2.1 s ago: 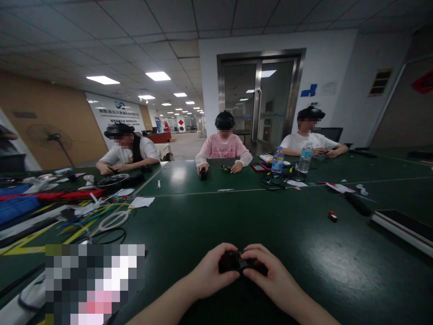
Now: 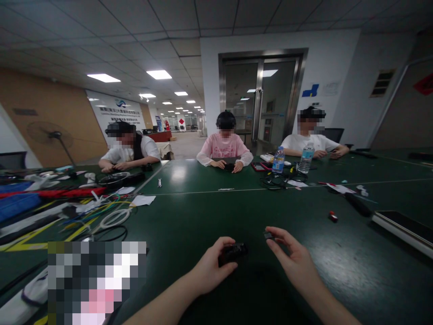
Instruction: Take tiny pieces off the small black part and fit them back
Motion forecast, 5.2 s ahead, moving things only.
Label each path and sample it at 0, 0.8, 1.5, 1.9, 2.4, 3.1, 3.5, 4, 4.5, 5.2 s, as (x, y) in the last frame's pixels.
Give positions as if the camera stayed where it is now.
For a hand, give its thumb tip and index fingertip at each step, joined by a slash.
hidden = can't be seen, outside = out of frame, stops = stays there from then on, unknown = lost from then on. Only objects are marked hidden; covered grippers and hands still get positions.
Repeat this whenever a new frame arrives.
small black electronic part: (233, 252) (233, 260) stops
tiny gray-black piece: (269, 236) (244, 261) (243, 263) (243, 264) (244, 265) hidden hidden hidden hidden (241, 263)
left hand: (234, 267)/(236, 244) (237, 274)/(240, 249) (237, 275)/(240, 250) (237, 276)/(240, 250) (238, 278)/(241, 252) (238, 276)/(239, 251) stops
right hand: (269, 240)/(265, 229) (246, 268)/(242, 259) (245, 270)/(241, 260) (246, 272)/(242, 261) (247, 262)/(243, 255) (248, 256)/(242, 257) (250, 254)/(239, 258) (251, 252)/(242, 263) (246, 266)/(241, 263) (246, 270)/(238, 258)

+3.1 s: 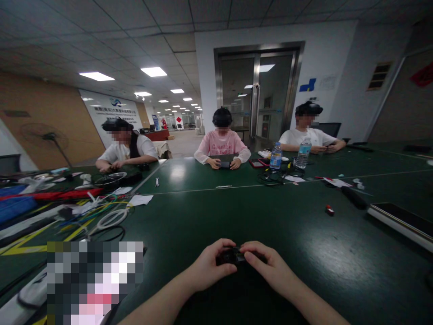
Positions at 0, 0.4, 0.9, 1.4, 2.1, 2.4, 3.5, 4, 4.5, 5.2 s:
small black electronic part: (230, 256) (229, 253) (229, 253) (230, 253) (230, 255) (230, 256) (236, 248) (236, 251) stops
left hand: (235, 272)/(237, 247) (235, 267)/(236, 246) (235, 268)/(235, 246) (235, 268)/(235, 245) (236, 270)/(236, 246) (236, 272)/(236, 247) (237, 261)/(239, 242) (236, 265)/(239, 247) stops
right hand: (245, 252)/(239, 253) (247, 250)/(237, 255) (248, 248)/(239, 259) (243, 261)/(238, 259) (243, 266)/(236, 254) (242, 265)/(235, 256) (246, 260)/(239, 242) (249, 261)/(240, 243) (249, 264)/(239, 249) (247, 263)/(240, 254)

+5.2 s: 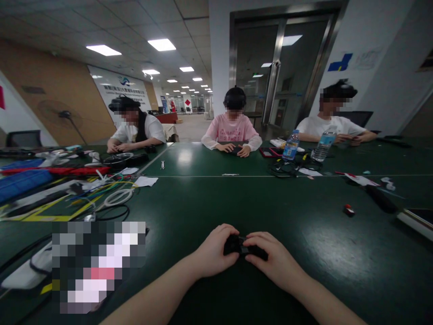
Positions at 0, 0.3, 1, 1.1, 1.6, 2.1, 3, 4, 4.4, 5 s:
small black electronic part: (237, 245) (238, 245) (238, 245) (238, 247) (237, 242) (236, 242) (237, 242) (242, 238) stops
tiny gray-black piece: (244, 249) (245, 249) (259, 234) (262, 231) (273, 225) (268, 222) (248, 240) (247, 241) (246, 240) (244, 243)
left hand: (236, 257)/(241, 236) (239, 259)/(242, 239) (238, 259)/(243, 241) (238, 259)/(242, 241) (234, 255)/(241, 234) (235, 254)/(241, 234) (236, 255)/(243, 234) (240, 251)/(239, 222) (237, 242)/(240, 229) (238, 246)/(244, 230)
right hand: (250, 256)/(242, 246) (250, 256)/(242, 247) (259, 238)/(257, 231) (263, 235)/(261, 227) (275, 231)/(271, 220) (270, 226)/(269, 215) (251, 245)/(248, 236) (254, 246)/(251, 235) (254, 245)/(250, 228) (253, 247)/(248, 237)

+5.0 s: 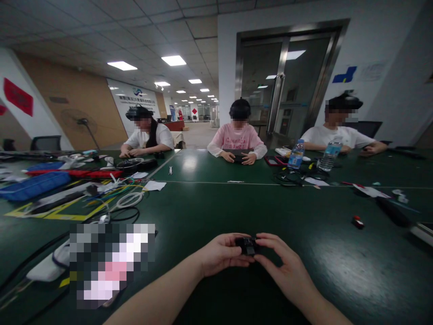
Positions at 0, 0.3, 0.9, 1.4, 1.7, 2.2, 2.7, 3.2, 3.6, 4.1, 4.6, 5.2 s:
tiny gray-black piece: (250, 250) (250, 250) (253, 254) (262, 246) (272, 237) (285, 227) (284, 227) (279, 231) (275, 232) (253, 250) stops
left hand: (243, 252)/(250, 237) (242, 248)/(250, 237) (239, 245)/(252, 241) (242, 246)/(249, 237) (239, 242)/(245, 233) (237, 241)/(245, 233) (238, 241)/(244, 232) (238, 241)/(245, 233) (238, 241)/(245, 233) (243, 247)/(251, 239) (244, 245)/(250, 241) (246, 266)/(247, 239)
right hand: (259, 255)/(254, 244) (257, 260)/(251, 246) (257, 260)/(250, 252) (264, 251)/(259, 243) (273, 242)/(269, 232) (286, 235)/(285, 221) (286, 234)/(283, 222) (282, 235)/(279, 225) (278, 238)/(276, 227) (255, 257)/(250, 247) (254, 262)/(244, 251) (258, 258)/(254, 238)

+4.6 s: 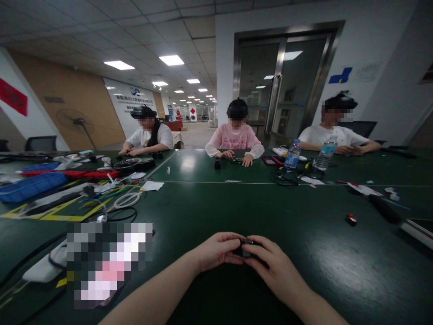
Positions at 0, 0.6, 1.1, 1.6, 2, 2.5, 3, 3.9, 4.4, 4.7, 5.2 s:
tiny gray-black piece: (246, 253) (247, 251) (247, 246) (246, 249) (246, 250) (248, 253) (249, 253) (269, 232) (275, 225) (277, 226) (272, 229)
left hand: (240, 243)/(247, 239) (242, 263)/(243, 238) (242, 260)/(240, 235) (243, 262)/(243, 240) stops
right hand: (250, 260)/(241, 249) (254, 256)/(251, 236) (254, 254)/(251, 236) (254, 254)/(249, 240) (254, 255)/(248, 242) (250, 261)/(246, 248) (252, 259)/(246, 249) (269, 237)/(267, 228) (278, 231)/(276, 220) (281, 229)/(276, 220) (271, 234)/(271, 224)

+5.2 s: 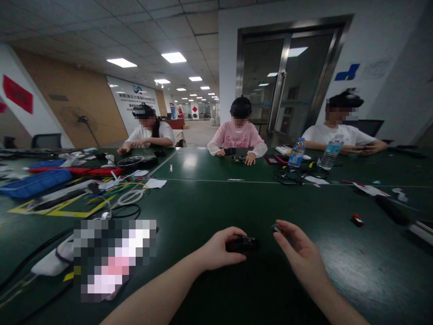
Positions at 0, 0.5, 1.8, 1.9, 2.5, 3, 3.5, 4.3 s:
small black electronic part: (243, 246) (240, 248) (242, 249) (243, 249) (239, 253) stops
tiny gray-black piece: (275, 228) (250, 252) (252, 253) (252, 253) (246, 257) stops
left hand: (244, 263)/(247, 238) (246, 265)/(250, 241) (247, 261)/(244, 247) (246, 260)/(243, 245) (238, 268)/(242, 242) (236, 266)/(242, 247) (236, 268)/(242, 243) (236, 266)/(242, 247)
right hand: (275, 234)/(275, 223) (254, 257)/(247, 249) (252, 265)/(248, 240) (250, 264)/(247, 240) (255, 266)/(248, 246) (251, 271)/(245, 256) stops

